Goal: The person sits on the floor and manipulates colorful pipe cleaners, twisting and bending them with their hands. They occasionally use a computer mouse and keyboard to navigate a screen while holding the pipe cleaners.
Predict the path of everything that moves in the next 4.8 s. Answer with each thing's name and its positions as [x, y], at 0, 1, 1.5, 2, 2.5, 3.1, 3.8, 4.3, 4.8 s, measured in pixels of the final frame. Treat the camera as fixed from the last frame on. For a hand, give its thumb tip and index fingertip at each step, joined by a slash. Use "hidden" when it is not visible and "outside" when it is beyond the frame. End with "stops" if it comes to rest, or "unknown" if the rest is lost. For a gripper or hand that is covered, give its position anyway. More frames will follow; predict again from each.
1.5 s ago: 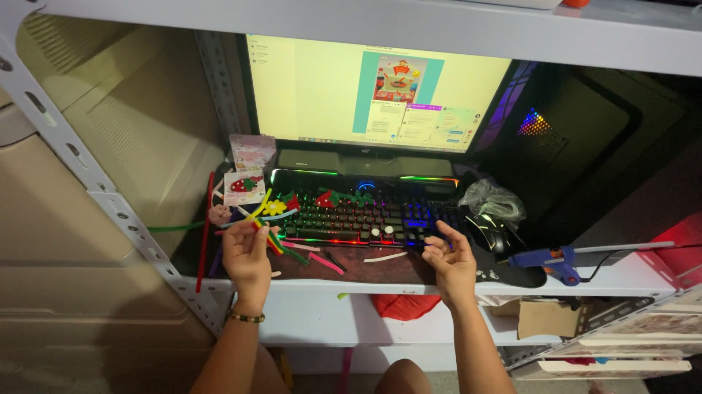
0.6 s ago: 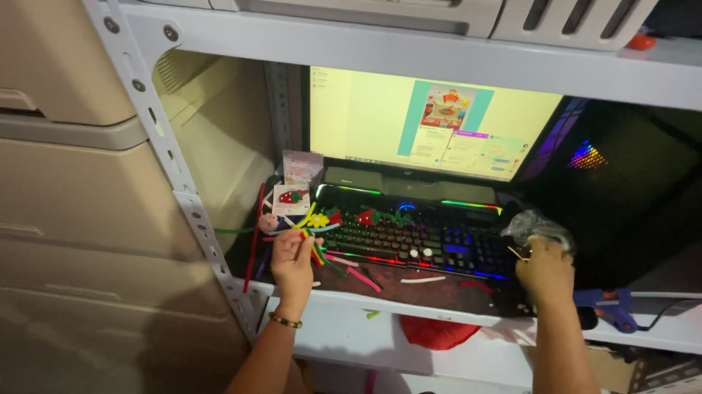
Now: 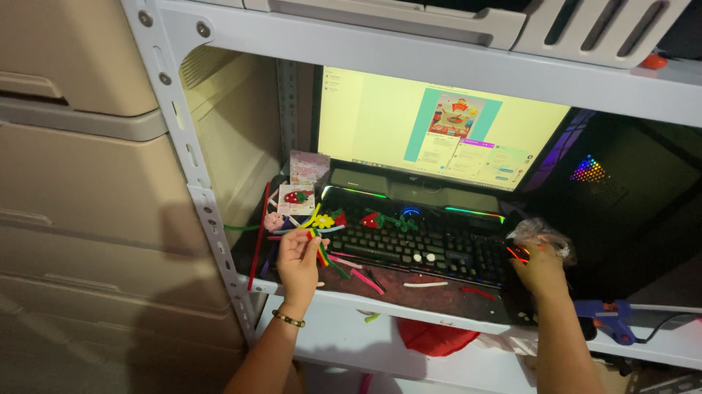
right hand: [509, 259]/[520, 244] [509, 259]/[517, 245] [510, 262]/[518, 246] [510, 263]/[525, 246] [511, 262]/[527, 246] [511, 265]/[524, 248] [512, 262]/[527, 248] [516, 259]/[534, 251] [517, 261]/[536, 252]

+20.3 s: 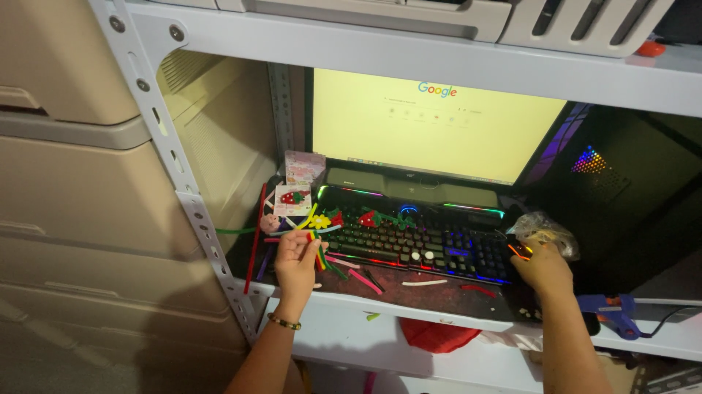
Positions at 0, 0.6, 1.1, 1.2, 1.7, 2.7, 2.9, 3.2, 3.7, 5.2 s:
right hand: [510, 256]/[523, 243] [510, 258]/[522, 245] [511, 258]/[523, 245] [510, 258]/[523, 245] [510, 258]/[523, 246] [410, 252]/[405, 227] [355, 255]/[359, 222] [334, 257]/[345, 224] [313, 260]/[318, 227] [359, 243]/[358, 232]

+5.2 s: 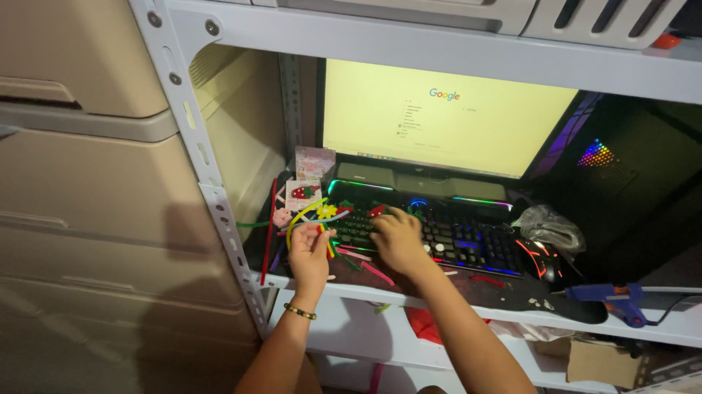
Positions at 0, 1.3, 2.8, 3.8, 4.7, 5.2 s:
black backlit computer mouse: [540, 259] [540, 259] [535, 250] [535, 254] [551, 271] [551, 271]
right hand: [373, 238]/[372, 226] [376, 241]/[367, 230] [527, 254]/[534, 242] [524, 261]/[524, 241] [472, 283]/[470, 274] [473, 287]/[469, 281]

